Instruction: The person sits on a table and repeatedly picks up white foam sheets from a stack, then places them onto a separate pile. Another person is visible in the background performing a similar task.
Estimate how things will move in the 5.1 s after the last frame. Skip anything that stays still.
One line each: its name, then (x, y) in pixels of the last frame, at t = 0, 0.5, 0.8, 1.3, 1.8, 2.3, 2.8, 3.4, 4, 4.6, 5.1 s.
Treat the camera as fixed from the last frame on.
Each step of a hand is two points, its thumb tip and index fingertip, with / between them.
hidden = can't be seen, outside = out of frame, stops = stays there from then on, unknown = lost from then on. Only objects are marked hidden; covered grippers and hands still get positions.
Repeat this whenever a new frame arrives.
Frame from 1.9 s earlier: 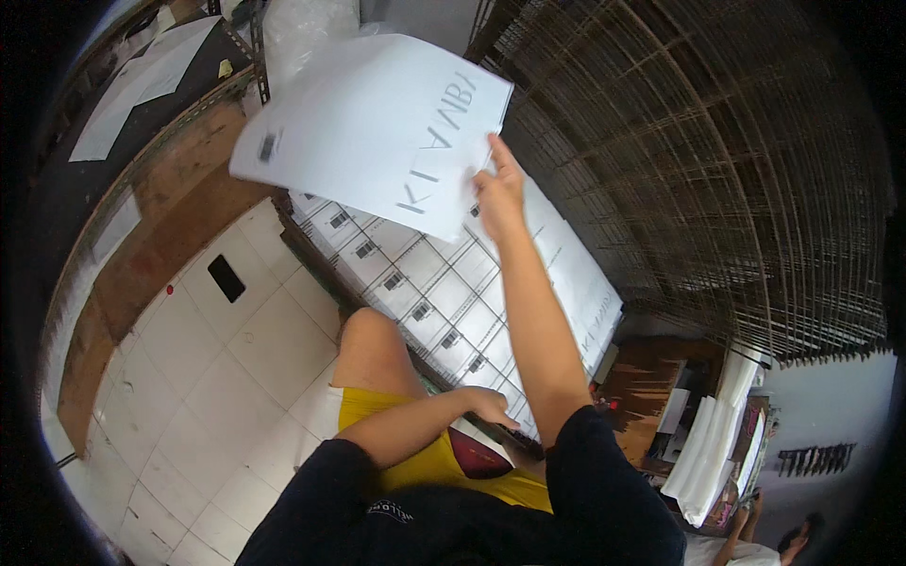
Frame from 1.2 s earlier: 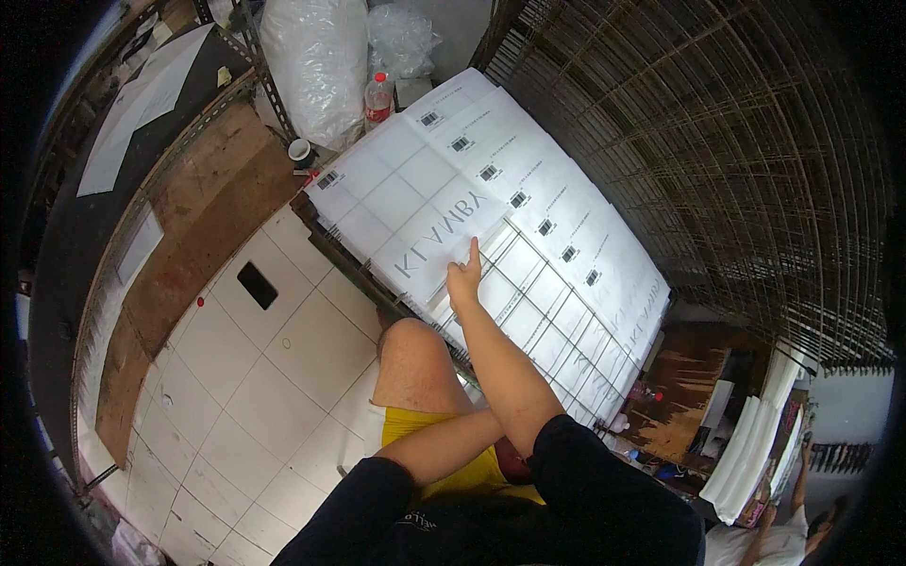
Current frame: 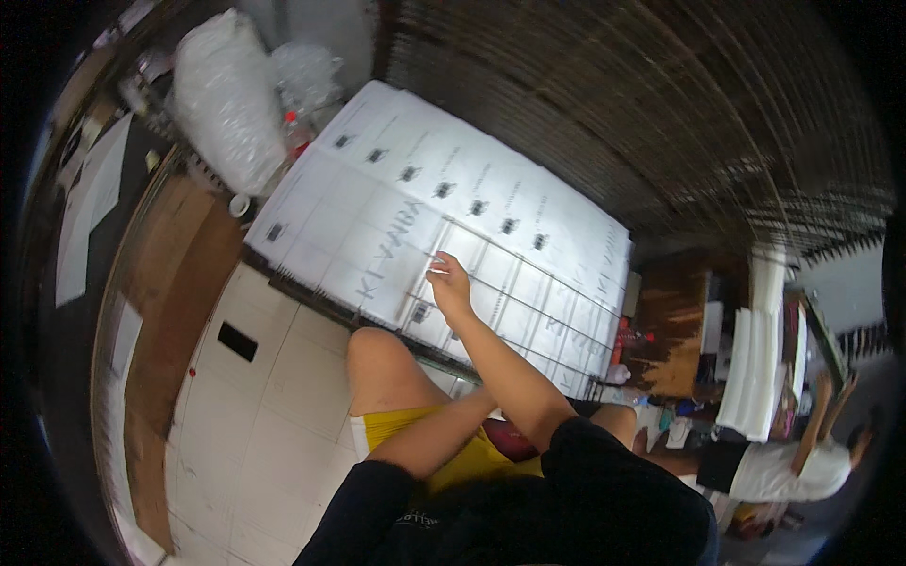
white printed foam sheet: hidden (807, 357) (807, 357) (770, 367) (771, 425) (690, 364) (561, 310) (392, 177) (383, 261) (379, 257) (384, 248)
left hand: (538, 416)/(521, 404) (513, 393)/(488, 385) (510, 388)/(489, 380) (527, 403)/(509, 395) (752, 414)/(800, 376) (710, 342)/(691, 338) (555, 302)/(550, 298) (409, 391)/(389, 395) (439, 377)/(410, 379) (443, 373)/(412, 374) (432, 372)/(405, 371)
right hand: (428, 276)/(436, 254) (752, 375)/(758, 365) (783, 425)/(794, 440) (772, 393)/(776, 388) (810, 417)/(810, 411) (739, 365)/(720, 344) (585, 351)/(585, 307) (549, 179)/(543, 130) (455, 286)/(467, 259) (449, 287)/(463, 256) (450, 295)/(476, 267)

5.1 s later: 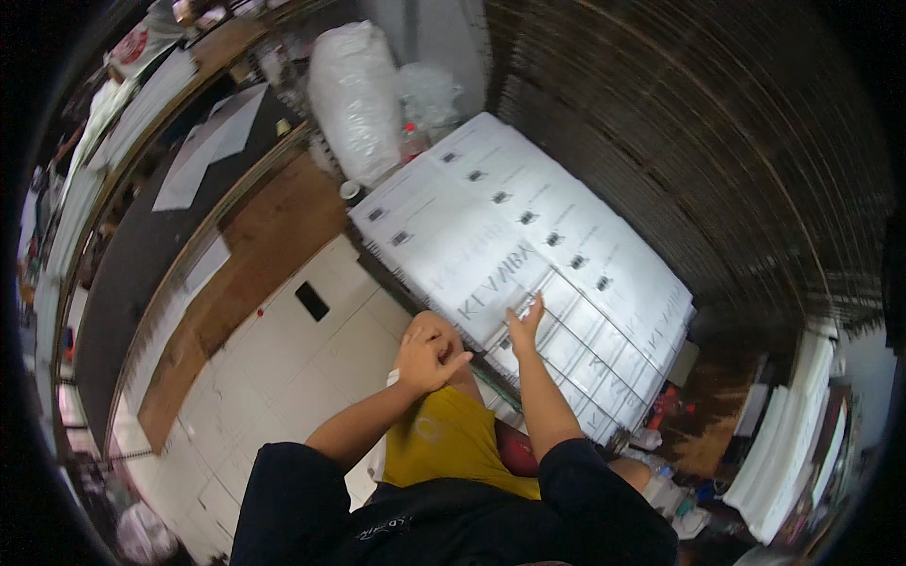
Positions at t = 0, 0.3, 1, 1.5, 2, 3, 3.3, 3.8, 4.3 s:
white printed foam sheet: hidden hidden (838, 471) (802, 458) (792, 517) (607, 382) (543, 270) (488, 276) (486, 281)
left hand: (468, 359)/(447, 353) (455, 349)/(442, 344) (449, 343)/(430, 333) (449, 354)/(430, 347) (708, 472)/(764, 425) (468, 341)/(444, 321) (431, 326)/(412, 308) (442, 329)/(425, 312) (452, 325)/(434, 311)
right hand: (509, 311)/(538, 292) (572, 374)/(587, 352) (781, 516)/(785, 538) (784, 477)/(789, 473) (797, 504)/(805, 493) (632, 349)/(618, 323) (645, 261)/(645, 216) (552, 320)/(567, 302) (542, 329)/(557, 312)

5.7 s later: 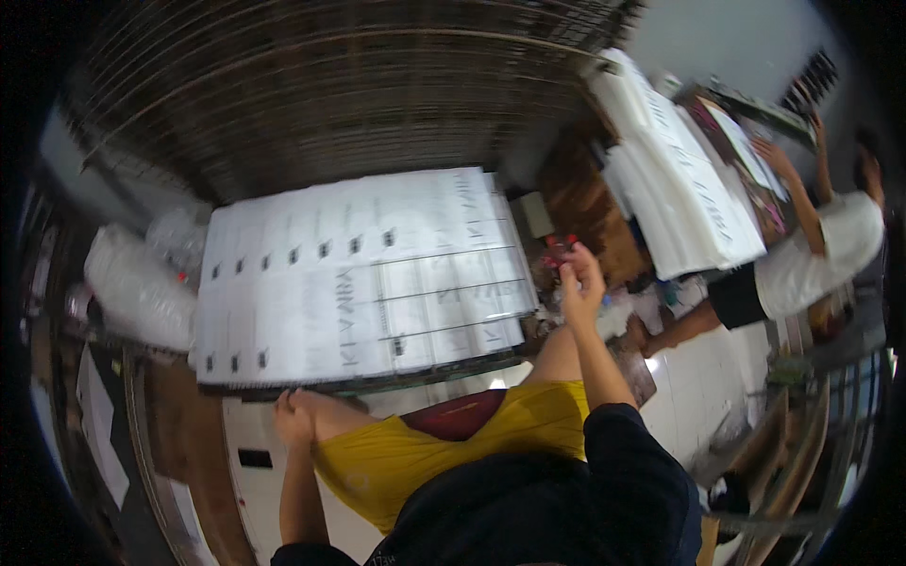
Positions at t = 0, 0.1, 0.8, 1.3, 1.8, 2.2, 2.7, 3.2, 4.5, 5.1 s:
white printed foam sheet: hidden hidden (754, 155) (706, 167) (606, 251) (453, 319) (315, 347) (333, 312) (342, 321) (342, 321)
left hand: (300, 393)/(287, 392) (297, 393)/(284, 392) (298, 395)/(277, 391) (318, 395)/(289, 388) (589, 264)/(577, 200) (441, 258)/(442, 267) (305, 408)/(275, 409) (306, 403)/(282, 403) (304, 403)/(280, 400) (294, 400)/(272, 395)
right hand: (566, 267)/(575, 246) (619, 264)/(632, 246) (753, 219)/(788, 231) (740, 187)/(738, 177) (656, 218)/(660, 215) (483, 304)/(481, 253) (359, 284)/(314, 277) (421, 294)/(415, 269) (453, 333)/(450, 320) (473, 331)/(481, 329)

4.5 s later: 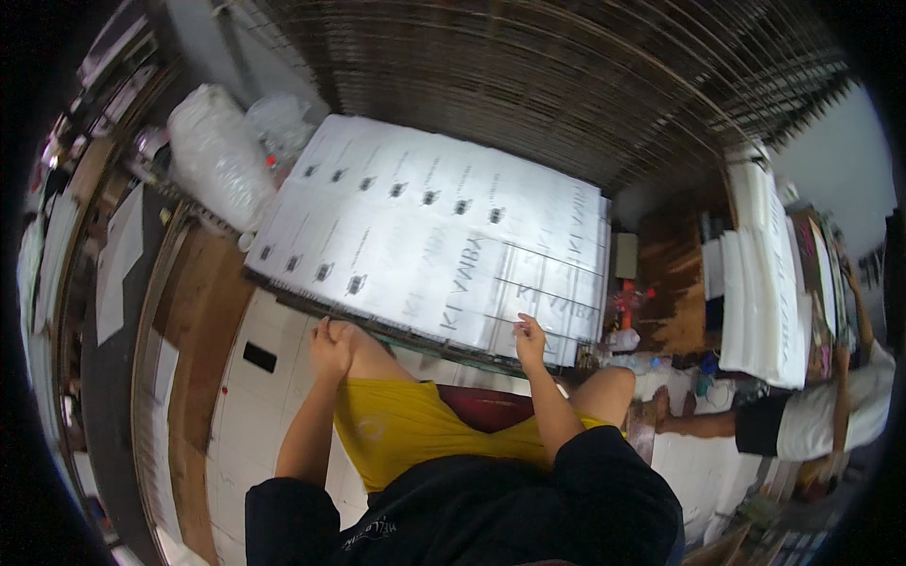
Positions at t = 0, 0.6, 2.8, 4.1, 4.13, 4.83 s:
white printed foam sheet: hidden (838, 293) (562, 331) (456, 282) stops
left hand: (349, 331)/(325, 318) (340, 324)/(319, 310) (589, 262)/(578, 269) (348, 325)/(334, 332) stops
right hand: (516, 327)/(519, 315) (543, 334)/(552, 336) (589, 327)/(610, 281) (525, 312)/(531, 287) stops

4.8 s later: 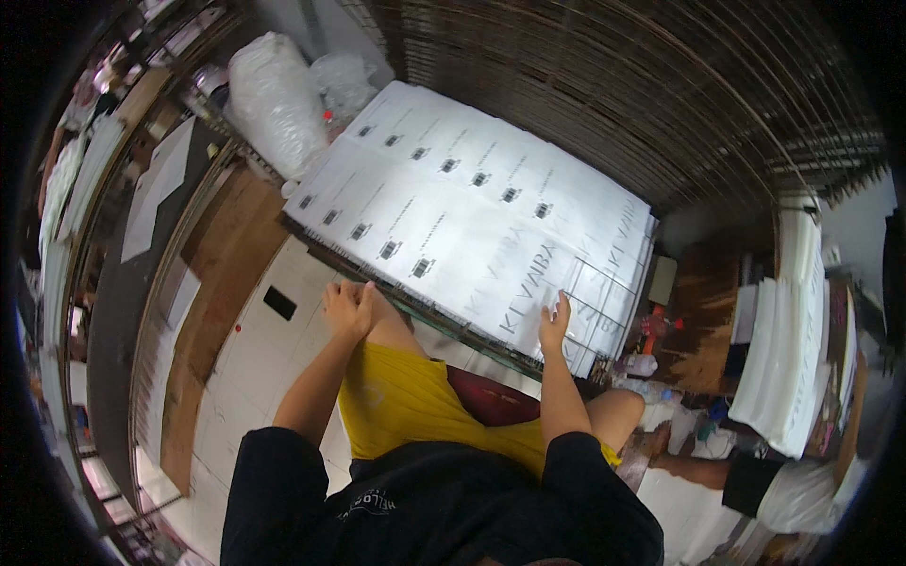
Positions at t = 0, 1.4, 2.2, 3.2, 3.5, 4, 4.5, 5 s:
left hand: (372, 288)/(355, 291) (452, 353)/(445, 334) (445, 352)/(442, 331) (484, 414)/(493, 382) (489, 391)/(482, 365) stops
right hand: (545, 309)/(560, 292) (635, 423)/(645, 418) (627, 394)/(636, 388) (623, 390)/(630, 386) (624, 390)/(631, 386) (684, 419)/(696, 416) (819, 425)/(817, 432) (836, 408)/(821, 385)

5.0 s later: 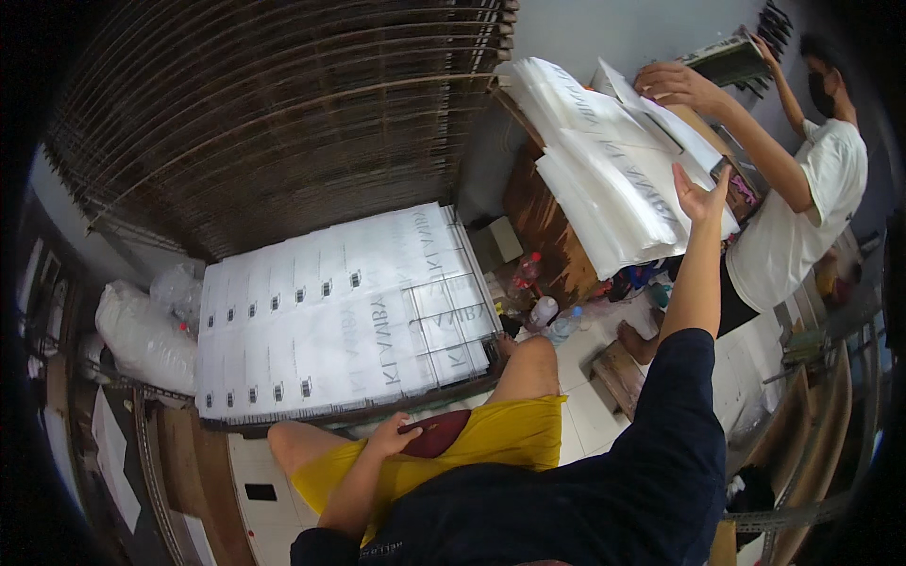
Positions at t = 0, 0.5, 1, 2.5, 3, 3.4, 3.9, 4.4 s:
white printed foam sheet: (662, 125) (564, 203) (399, 256) (402, 330) (396, 345) stops
left hand: (422, 431)/(408, 417) (467, 300)/(469, 297) (364, 238)/(366, 224) (301, 431)/(277, 425) (303, 430)/(279, 423) unknown
right hand: (718, 166)/(687, 169) (554, 222)/(555, 202) (423, 342)/(426, 332) (463, 325)/(457, 307) (460, 339)/(457, 318) stops

